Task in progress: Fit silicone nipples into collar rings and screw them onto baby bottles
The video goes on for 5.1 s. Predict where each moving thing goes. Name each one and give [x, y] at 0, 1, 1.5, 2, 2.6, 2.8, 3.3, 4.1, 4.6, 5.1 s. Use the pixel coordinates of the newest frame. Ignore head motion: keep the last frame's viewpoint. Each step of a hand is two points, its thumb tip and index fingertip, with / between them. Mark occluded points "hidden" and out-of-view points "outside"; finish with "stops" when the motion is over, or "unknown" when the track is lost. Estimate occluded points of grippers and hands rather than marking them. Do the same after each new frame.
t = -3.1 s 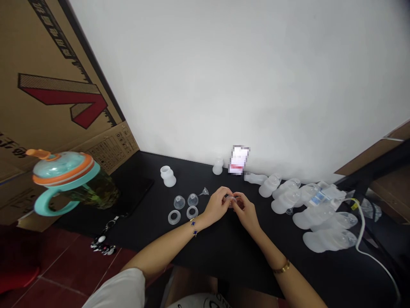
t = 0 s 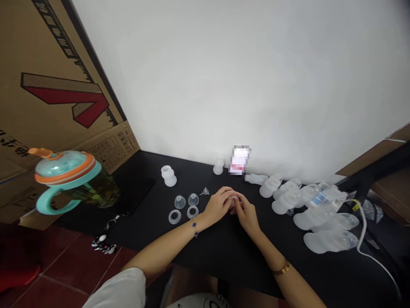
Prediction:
collar ring with silicone nipple: [234, 199] [239, 194] [240, 195] [240, 194] [247, 192] [247, 189] [248, 194] [249, 199] [249, 198] [247, 194]
frosted baby bottle: [218, 167] [218, 167] [218, 167] [220, 167] [222, 193] [224, 191] [224, 176] [217, 188] [220, 191] [224, 195]
left hand: [230, 197]/[238, 195] [235, 197]/[236, 185] [217, 176]/[213, 164] [223, 171]/[221, 167] [219, 174]/[223, 179] [220, 178]/[226, 182] [219, 178]/[224, 180] [212, 172]/[224, 177] [217, 175]/[226, 178] [225, 180]/[233, 186]
right hand: [234, 198]/[231, 194] [240, 194]/[238, 189] [240, 194]/[238, 190] [240, 193]/[238, 190] [247, 193]/[246, 188] [251, 194]/[248, 187] [255, 190]/[248, 189] [258, 190]/[249, 185] [256, 192]/[248, 186] [250, 196]/[251, 187]

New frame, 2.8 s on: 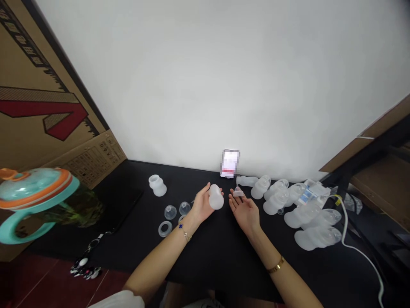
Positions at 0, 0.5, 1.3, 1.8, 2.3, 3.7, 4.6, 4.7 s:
collar ring with silicone nipple: [238, 192] [239, 197] [241, 202] [241, 202] [239, 198] [237, 201] stops
frosted baby bottle: [216, 197] [215, 181] [208, 194] [211, 196] [216, 201] [223, 213] stops
left hand: [211, 183]/[217, 186] [210, 183]/[215, 185] [203, 178]/[215, 181] [207, 180]/[217, 183] [216, 185]/[224, 190] [234, 219]/[236, 209] stops
right hand: [242, 197]/[238, 190] [246, 193]/[239, 192] [249, 193]/[240, 188] [247, 194]/[240, 189] [242, 199]/[242, 190] [238, 195]/[240, 200] stops

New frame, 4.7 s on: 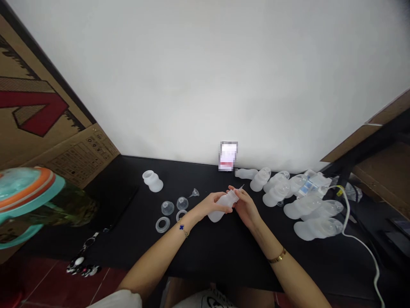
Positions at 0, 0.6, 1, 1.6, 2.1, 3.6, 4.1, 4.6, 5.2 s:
left hand: [233, 212]/[235, 203] [233, 211]/[234, 203] [233, 209]/[233, 201] [232, 205]/[234, 200] [231, 204]/[233, 201] [227, 202]/[233, 201] [229, 205]/[232, 202] [234, 208]/[235, 202] [237, 209]/[234, 201]
right hand: [235, 190]/[237, 194] [235, 190]/[237, 195] [235, 190]/[236, 194] [235, 189]/[235, 193] [235, 189]/[232, 190] [237, 192]/[231, 185] [235, 192]/[230, 189] [233, 192]/[235, 195] [231, 191]/[239, 201]

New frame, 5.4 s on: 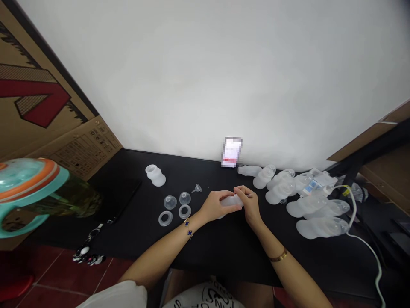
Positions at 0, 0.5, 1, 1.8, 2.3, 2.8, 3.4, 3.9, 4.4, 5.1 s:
collar ring with silicone nipple: [240, 199] [239, 198] [234, 189] [235, 190] [237, 191] [237, 191] [238, 192] [235, 189] [236, 192] [238, 193]
left hand: [241, 208]/[237, 198] [240, 205]/[236, 197] [232, 190]/[233, 194] [234, 194]/[234, 197] [237, 199]/[235, 197] [237, 200]/[235, 197] [238, 202]/[236, 197] [234, 196]/[234, 194] [235, 198]/[235, 197] [237, 201]/[237, 198]
right hand: [235, 188]/[243, 201] [236, 186]/[237, 197] [241, 185]/[235, 181] [241, 185]/[238, 184] [242, 185]/[242, 186] [243, 185]/[243, 186] [243, 185]/[245, 188] [246, 182]/[245, 180] [244, 183]/[242, 183] [245, 184]/[246, 190]

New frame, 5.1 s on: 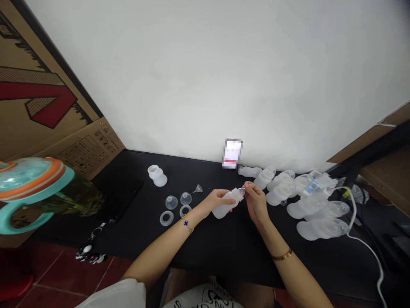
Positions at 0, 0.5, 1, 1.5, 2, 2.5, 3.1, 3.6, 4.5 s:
collar ring with silicone nipple: [239, 193] [240, 194] [236, 189] [236, 191] [238, 190] [236, 188] [237, 192] [237, 192] [181, 163]
frosted baby bottle: [225, 204] [225, 205] [224, 203] [224, 204] [226, 204] [224, 203] [225, 205] [224, 204] [171, 178]
left hand: [237, 201]/[237, 198] [238, 203]/[237, 200] [232, 191]/[236, 197] [235, 197]/[236, 198] [239, 201]/[237, 198] [233, 191]/[236, 196] [235, 196]/[237, 200] [235, 196]/[237, 199] [179, 167]/[184, 169]
right hand: [245, 184]/[247, 190] [244, 184]/[248, 192] [237, 192]/[231, 187] [237, 192]/[232, 186] [237, 191]/[234, 188] [240, 184]/[231, 181] [241, 185]/[234, 186] [242, 185]/[234, 184] [237, 186]/[232, 187]

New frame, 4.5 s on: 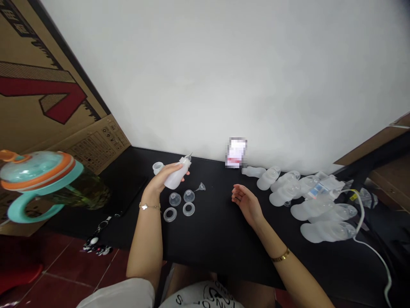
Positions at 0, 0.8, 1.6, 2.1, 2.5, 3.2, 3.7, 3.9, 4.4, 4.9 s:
collar ring with silicone nipple: [186, 161] [201, 162] [205, 161] [199, 159] [208, 163] [216, 167] [220, 169] [218, 167] [221, 169] [230, 178]
frosted baby bottle: [175, 175] [204, 174] [209, 175] [202, 174] [207, 179] [211, 183] [212, 183] [212, 182] [213, 182] [219, 181]
clear dome cap: [189, 196] [189, 196] [211, 193] [224, 190] [226, 188] [241, 176] [242, 174] [242, 174] [241, 174] [245, 174]
clear dome cap: [175, 199] [201, 206] stops
translucent collar ring: [170, 215] [195, 219] stops
translucent collar ring: [188, 209] [212, 210] stops
left hand: [184, 164]/[188, 167] [203, 163]/[206, 165] [204, 162]/[211, 164] [198, 160]/[205, 161] [206, 165]/[213, 165] [214, 170]/[220, 170] [218, 173]/[220, 173] [213, 167]/[221, 174] [220, 175]/[220, 172] [227, 189]/[224, 176]
right hand: [241, 185]/[235, 186] [227, 197]/[224, 193] [212, 210]/[206, 198] [222, 200]/[219, 192] [225, 197]/[221, 190] [260, 180]/[246, 170] [261, 181]/[247, 170] [261, 180]/[248, 170] [261, 181]/[248, 170] [257, 184]/[252, 171]

